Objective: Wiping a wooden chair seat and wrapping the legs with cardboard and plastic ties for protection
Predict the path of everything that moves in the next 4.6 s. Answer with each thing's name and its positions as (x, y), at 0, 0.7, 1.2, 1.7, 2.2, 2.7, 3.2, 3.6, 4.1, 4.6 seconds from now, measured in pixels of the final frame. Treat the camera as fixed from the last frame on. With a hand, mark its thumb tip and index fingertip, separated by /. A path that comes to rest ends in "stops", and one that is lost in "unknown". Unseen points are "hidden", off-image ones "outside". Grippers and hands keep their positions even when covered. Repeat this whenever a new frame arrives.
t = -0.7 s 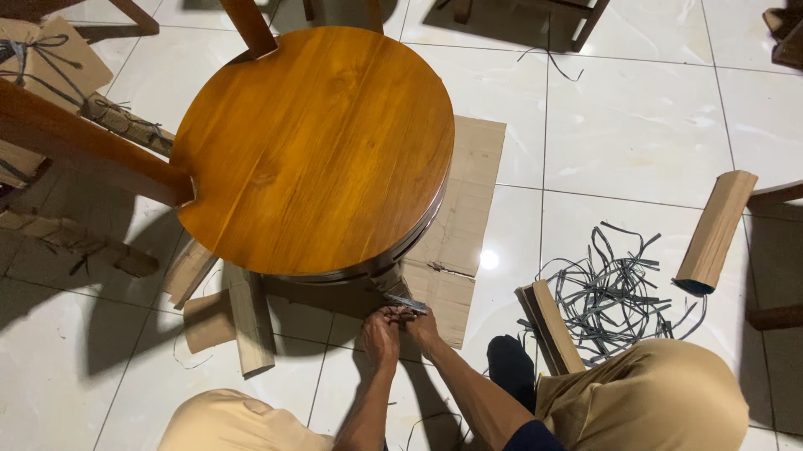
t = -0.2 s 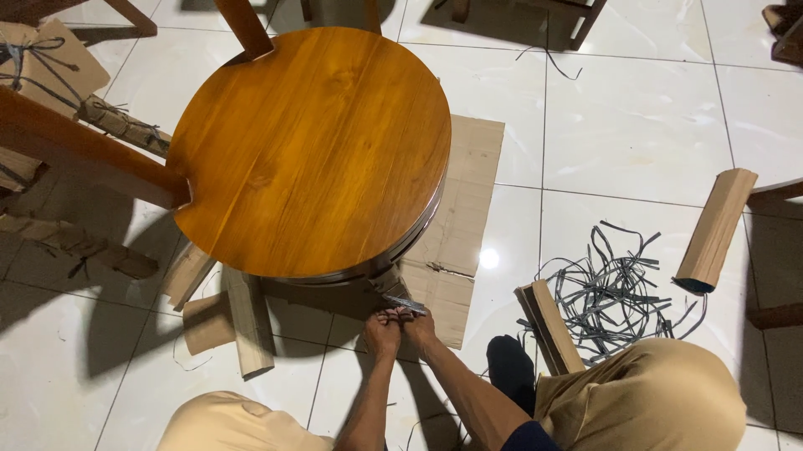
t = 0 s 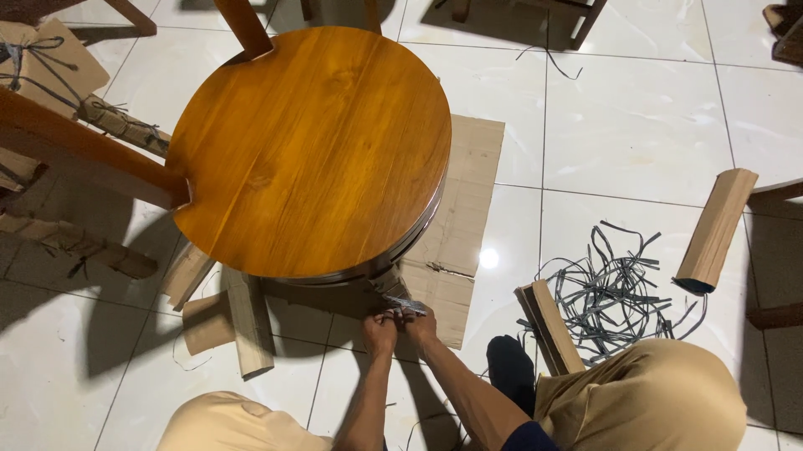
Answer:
wooden chair with round seat: (310, 153) (310, 153) (310, 153) (309, 150) (312, 155) (317, 156) (322, 164) (319, 163) stops
grey plastic tie: (405, 304) (404, 307) (387, 331) stops
left hand: (390, 312)/(387, 318) (383, 315)/(383, 315) (259, 245)/(271, 248) (187, 211)/(207, 208) (216, 214)/(214, 214) (215, 218)/(219, 215) (214, 218)/(220, 216) (209, 220)/(217, 216) stops
right hand: (399, 309)/(403, 309) (404, 310)/(407, 308) (478, 161)/(482, 163) (443, 131)/(442, 146) (420, 118)/(432, 145) (425, 131)/(435, 158) (434, 149)/(443, 175) (433, 149)/(441, 176) (430, 145)/(442, 170) (432, 143)/(444, 168)

